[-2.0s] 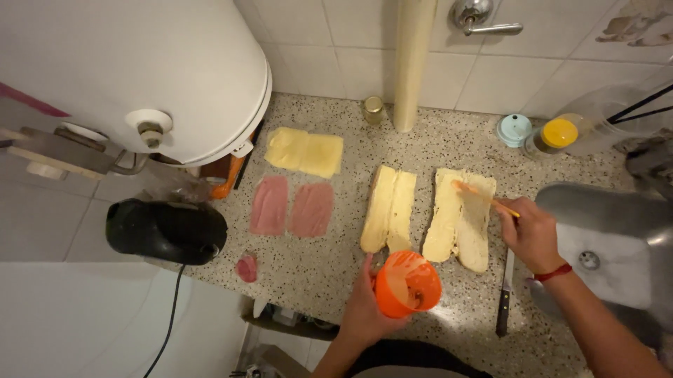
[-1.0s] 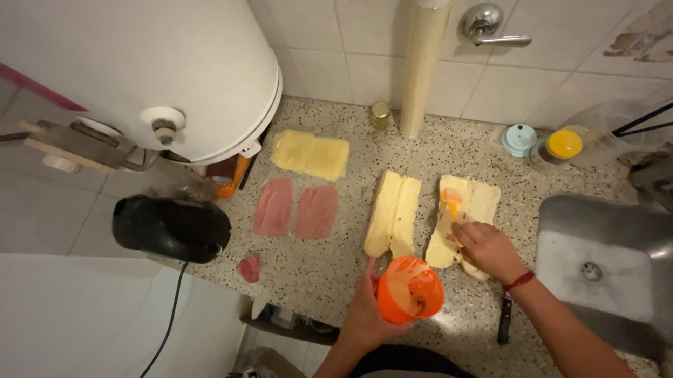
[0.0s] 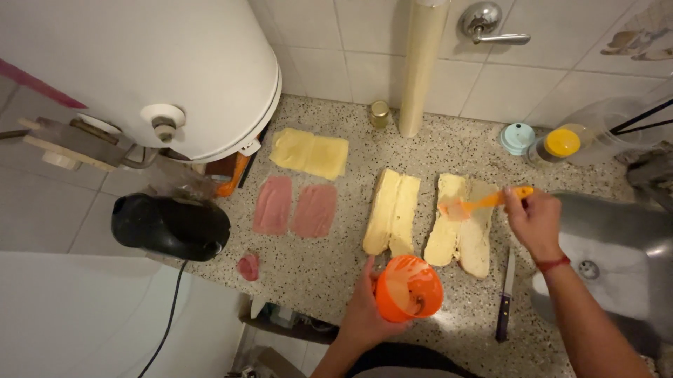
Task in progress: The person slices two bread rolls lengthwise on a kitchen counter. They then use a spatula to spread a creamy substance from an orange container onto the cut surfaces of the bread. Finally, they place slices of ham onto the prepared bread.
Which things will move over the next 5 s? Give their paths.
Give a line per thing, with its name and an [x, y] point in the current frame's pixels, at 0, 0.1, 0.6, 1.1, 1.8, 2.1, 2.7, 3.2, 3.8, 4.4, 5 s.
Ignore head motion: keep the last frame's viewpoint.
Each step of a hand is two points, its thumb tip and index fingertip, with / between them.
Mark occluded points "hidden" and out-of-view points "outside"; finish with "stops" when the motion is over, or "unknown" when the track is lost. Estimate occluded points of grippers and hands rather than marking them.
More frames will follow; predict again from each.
orange plastic cup: [408, 288] [409, 289] [407, 287] [406, 289] [408, 289] [409, 291] [434, 279] [459, 251] [433, 268] [426, 284] [427, 289]
orange spatula: [487, 202] [483, 189] [485, 167] [488, 172] [512, 192] [493, 217] [557, 280] [546, 246] [488, 233] [488, 234] [527, 195]
left hand: [412, 324]/[370, 258] [412, 324]/[370, 257] [410, 323]/[369, 257] [409, 323]/[367, 258] [409, 323]/[371, 255] [409, 325]/[371, 256] [433, 316]/[399, 244] [456, 286]/[426, 217] [435, 302]/[397, 236] [428, 319]/[388, 251] [430, 323]/[391, 254]
right hand: [507, 188]/[509, 214] [504, 174]/[505, 199] [508, 149]/[503, 174] [503, 155]/[506, 184] [543, 179]/[535, 206] [517, 202]/[517, 234] [617, 281]/[597, 296] [601, 239]/[593, 262] [505, 259]/[499, 247] [497, 255]/[493, 247] [562, 187]/[546, 208]

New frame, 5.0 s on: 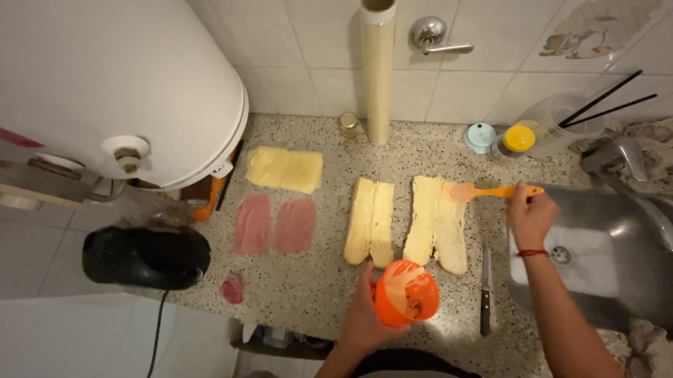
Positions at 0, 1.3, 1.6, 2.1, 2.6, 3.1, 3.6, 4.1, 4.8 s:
orange plastic cup: [406, 293] [412, 293] [422, 270] [425, 264] [401, 282] [403, 289] [405, 292] stops
orange spatula: [492, 192] [482, 180] [514, 273] [515, 259] [511, 256] [497, 236] [494, 218] [464, 232] [511, 266]
left hand: [411, 326]/[368, 262] [420, 327]/[373, 260] [425, 302]/[387, 241] [430, 299]/[389, 230] [410, 311]/[367, 252] [408, 322]/[367, 259] [409, 326]/[368, 261] [411, 326]/[368, 262] [411, 329]/[372, 265]
right hand: [522, 181]/[510, 203] [500, 162]/[498, 194] [551, 267]/[542, 280] [563, 250]/[553, 267] [538, 250]/[527, 267] [520, 227]/[514, 255] [514, 208]/[515, 236] [473, 249]/[470, 253] [541, 265]/[529, 280]

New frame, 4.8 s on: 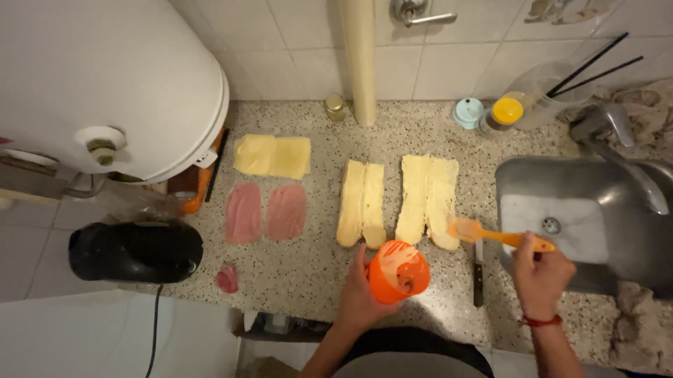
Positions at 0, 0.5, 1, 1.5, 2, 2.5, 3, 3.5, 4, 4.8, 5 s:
orange plastic cup: [399, 272] [407, 265] [421, 259] [401, 262] [407, 261] stops
orange spatula: [501, 237] [501, 279] [519, 257] [503, 244] [492, 242] [509, 249] [465, 243] [472, 288] [506, 255] [475, 203] [460, 247]
left hand: [403, 305]/[363, 245] [409, 297]/[375, 235] [416, 289]/[389, 227] [401, 294]/[368, 234] [407, 293]/[373, 233] [410, 295]/[374, 233] stops
right hand: [530, 234]/[519, 250] [537, 279]/[524, 294] [566, 250]/[558, 268] [532, 239]/[519, 262] [515, 237]/[502, 254] [536, 245]/[526, 270] [483, 270]/[472, 253] [491, 321]/[476, 299] [531, 255]/[521, 276] [495, 218]/[488, 213] [470, 274]/[464, 254]

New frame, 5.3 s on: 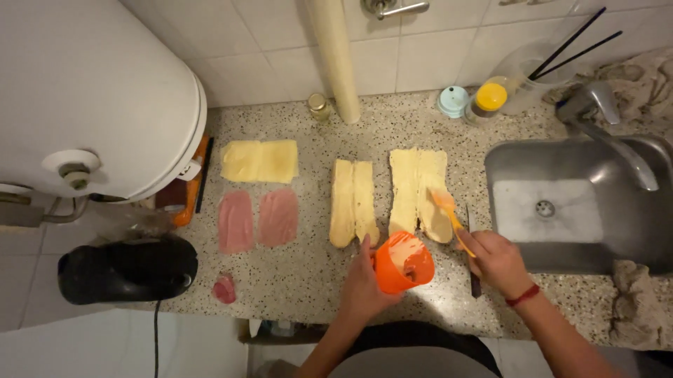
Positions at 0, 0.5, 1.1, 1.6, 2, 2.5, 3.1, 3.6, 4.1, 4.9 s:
orange plastic cup: [404, 262] [395, 265] [392, 271] [399, 266] [407, 238] [410, 223] [410, 216] [395, 222] [393, 232] [396, 241]
orange spatula: [453, 220] [451, 251] [444, 214] [442, 201] [501, 233] [481, 215] [468, 214] [485, 163] [448, 180] [443, 181]
left hand: [405, 296]/[367, 235] [401, 297]/[357, 238] [396, 300]/[354, 242] [404, 299]/[361, 236] [409, 273]/[368, 208] [411, 254]/[375, 196] [412, 249]/[370, 189] [402, 255]/[354, 201] [401, 265]/[356, 212] [403, 275]/[358, 218]
right hand: [471, 246]/[459, 233] [463, 275]/[460, 262] [459, 233]/[451, 223] [456, 224]/[447, 204] [536, 241]/[524, 246] [518, 213]/[508, 234] [508, 208]/[495, 224] [522, 159]/[502, 183] [465, 203]/[454, 189] [454, 206]/[448, 194]

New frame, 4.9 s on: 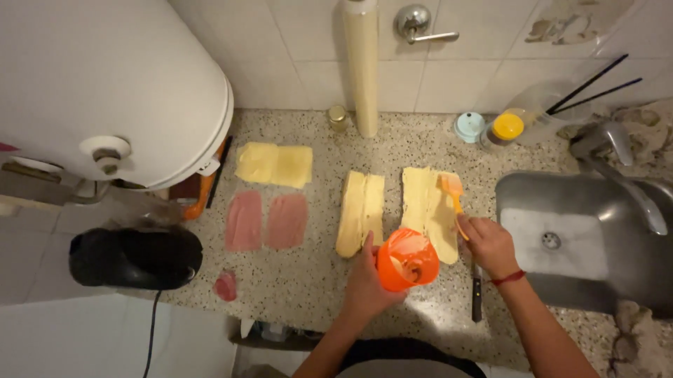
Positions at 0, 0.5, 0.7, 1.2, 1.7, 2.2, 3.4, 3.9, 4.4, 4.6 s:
orange plastic cup: [407, 259] [405, 261] [404, 262] [397, 268] [372, 295] [376, 302] [308, 98] [306, 107] stops
orange spatula: [456, 205] [464, 217] [453, 225] [452, 199] [466, 294] [479, 322] [315, 81] [311, 89] stops
left hand: [409, 294]/[370, 232] [405, 293]/[369, 234] [407, 295]/[367, 232] [400, 302]/[360, 240] [379, 326]/[336, 267] [376, 338]/[342, 271] [329, 119]/[291, 96] [269, 181]/[262, 169] [264, 195]/[267, 195] [269, 198]/[270, 199]
right hand: [463, 230]/[459, 218] [471, 236]/[465, 227] [456, 248]/[457, 235] [466, 220]/[459, 207] [488, 328]/[475, 305] [512, 358]/[498, 341] unknown

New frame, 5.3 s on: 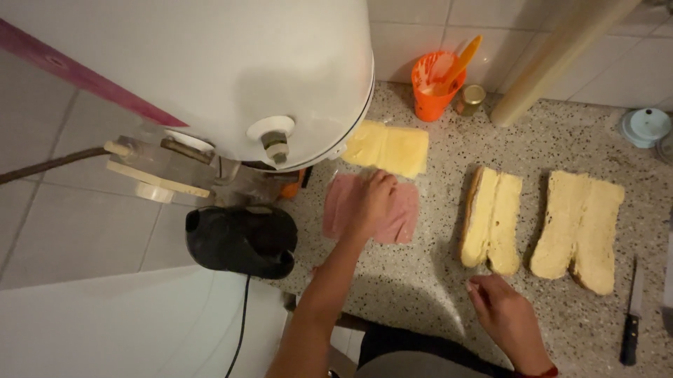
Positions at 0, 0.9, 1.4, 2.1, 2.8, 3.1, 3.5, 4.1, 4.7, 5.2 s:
ham slice: [397, 213] [395, 211] [394, 211] [395, 205] [400, 202] [400, 201] [393, 200] [420, 188] [505, 251] [527, 261]
left hand: [394, 199]/[396, 189] [388, 242]/[396, 238] [390, 232]/[398, 226] [399, 224]/[395, 227] [397, 208]/[397, 204] [400, 210]/[399, 204] [392, 189]/[395, 184] [442, 178]/[447, 165] [484, 235]/[509, 224] [521, 244]/[518, 246]
right hand: [469, 291]/[471, 282] [467, 300]/[469, 291] [408, 286]/[408, 260] [411, 241]/[407, 231] [406, 233]/[409, 223] [398, 226]/[397, 223] [402, 241]/[399, 236] [419, 226]/[433, 204] [505, 281]/[524, 269] [538, 290]/[537, 286]

